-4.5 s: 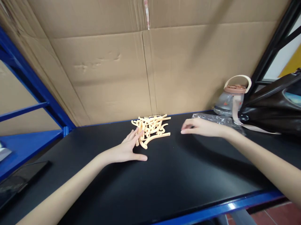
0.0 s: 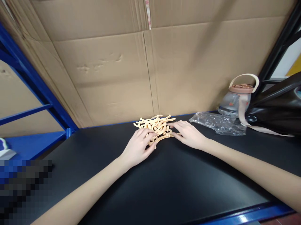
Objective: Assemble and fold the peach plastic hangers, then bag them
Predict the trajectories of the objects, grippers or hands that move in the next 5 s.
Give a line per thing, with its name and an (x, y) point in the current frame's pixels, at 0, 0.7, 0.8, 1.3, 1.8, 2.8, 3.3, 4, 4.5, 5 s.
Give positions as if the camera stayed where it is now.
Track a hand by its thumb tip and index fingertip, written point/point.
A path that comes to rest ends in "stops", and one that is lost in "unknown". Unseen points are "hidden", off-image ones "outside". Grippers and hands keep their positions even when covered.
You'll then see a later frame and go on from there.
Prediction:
left hand: (156, 142)/(158, 137) (162, 149)/(164, 136) (161, 149)/(163, 137) (159, 147)/(163, 135) (164, 157)/(166, 136) (148, 131)/(146, 121) (140, 128)/(138, 123) (156, 140)/(159, 138) (150, 133)/(151, 135) (151, 118)/(155, 120)
right hand: (173, 132)/(169, 128) (169, 137)/(165, 132) (169, 137)/(166, 133) (172, 129)/(172, 129) (171, 129)/(169, 131) (174, 129)/(173, 128) (173, 131)/(171, 128) (169, 139)/(165, 135) (168, 142)/(163, 138) (167, 138)/(164, 133)

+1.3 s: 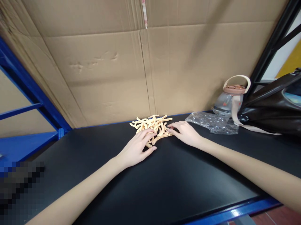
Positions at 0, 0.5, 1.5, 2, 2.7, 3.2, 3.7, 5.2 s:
left hand: (155, 147)/(159, 135) (160, 156)/(162, 136) (144, 131)/(142, 121) (136, 128)/(135, 123) (152, 140)/(155, 138) (146, 133)/(147, 135) (147, 118)/(151, 120) (151, 113)/(153, 114)
right hand: (168, 129)/(168, 129) (167, 129)/(165, 131) (171, 129)/(169, 128) (169, 131)/(167, 128) (165, 139)/(161, 135) (164, 141)/(159, 138) (163, 138)/(160, 133) (156, 121)/(156, 123)

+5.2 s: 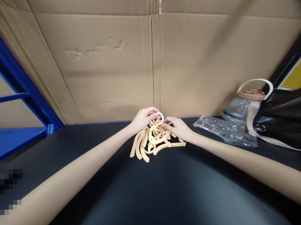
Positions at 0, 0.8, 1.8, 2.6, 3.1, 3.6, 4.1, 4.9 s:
peach plastic hanger hook: (160, 118) (162, 116) (174, 110) (174, 111) (174, 112) (173, 110) (184, 125) (183, 127)
left hand: (158, 114)/(160, 116) (158, 114)/(158, 116) (158, 118)/(158, 113) (154, 131)/(152, 134) unknown
right hand: (162, 125)/(162, 126) (163, 127)/(163, 125) (170, 118)/(172, 123) (170, 118)/(172, 123) (170, 119)/(172, 124) (171, 120)/(173, 125) (180, 136)/(181, 139) (180, 139)/(178, 141)

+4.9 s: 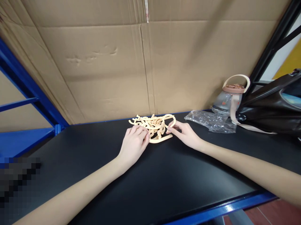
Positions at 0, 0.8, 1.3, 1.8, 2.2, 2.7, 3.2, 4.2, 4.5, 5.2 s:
peach plastic hanger hook: (171, 119) (172, 116) (172, 116) (173, 115) (173, 114) (170, 118) (170, 121) (171, 132) (174, 140) (177, 145)
peach plastic hanger arm: (159, 140) (160, 133) (160, 133) (161, 131) (163, 124) (154, 142) (139, 134) (144, 141) (145, 143) (147, 142)
right hand: (168, 129)/(168, 131) (171, 125)/(172, 129) (171, 126)/(172, 129) (171, 125)/(172, 128) (171, 124)/(171, 127) (169, 127)/(167, 130) (166, 133)/(166, 134) (166, 136)/(163, 135) (166, 140)/(166, 140) (168, 140)/(166, 142)

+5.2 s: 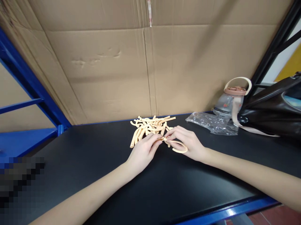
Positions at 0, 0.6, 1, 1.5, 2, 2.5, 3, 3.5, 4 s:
peach plastic hanger hook: (179, 146) (180, 159) (178, 159) (177, 153) (178, 159) (177, 151) (173, 129) stops
left hand: (161, 141)/(164, 141) (162, 141)/(164, 139) (165, 146)/(165, 141) (164, 143)/(166, 141) (163, 143)/(162, 146) (161, 143)/(160, 142) (161, 142)/(160, 144) (162, 144)/(161, 148) (163, 145)/(164, 150)

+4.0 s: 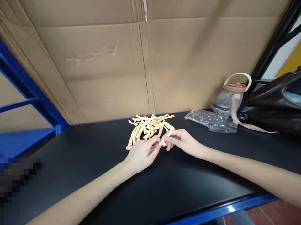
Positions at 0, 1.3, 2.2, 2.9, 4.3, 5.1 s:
peach plastic hanger hook: (168, 128) (144, 127) (152, 119) (156, 122) (160, 132) (167, 137)
peach plastic hanger arm: (143, 144) (135, 139) (138, 139) (141, 142) (141, 144) (146, 146)
peach plastic hanger arm: hidden (161, 136) (169, 136) (176, 132) (177, 140) (182, 139)
left hand: (160, 144)/(161, 149) (150, 137)/(152, 144) (154, 134)/(156, 139) (156, 136)/(157, 138) (161, 140)/(166, 143) (165, 147)/(168, 153)
right hand: (163, 139)/(163, 145) (167, 132)/(161, 128) (166, 139)/(161, 129) (169, 138)/(162, 139) (166, 145)/(166, 145) (171, 146)/(172, 147)

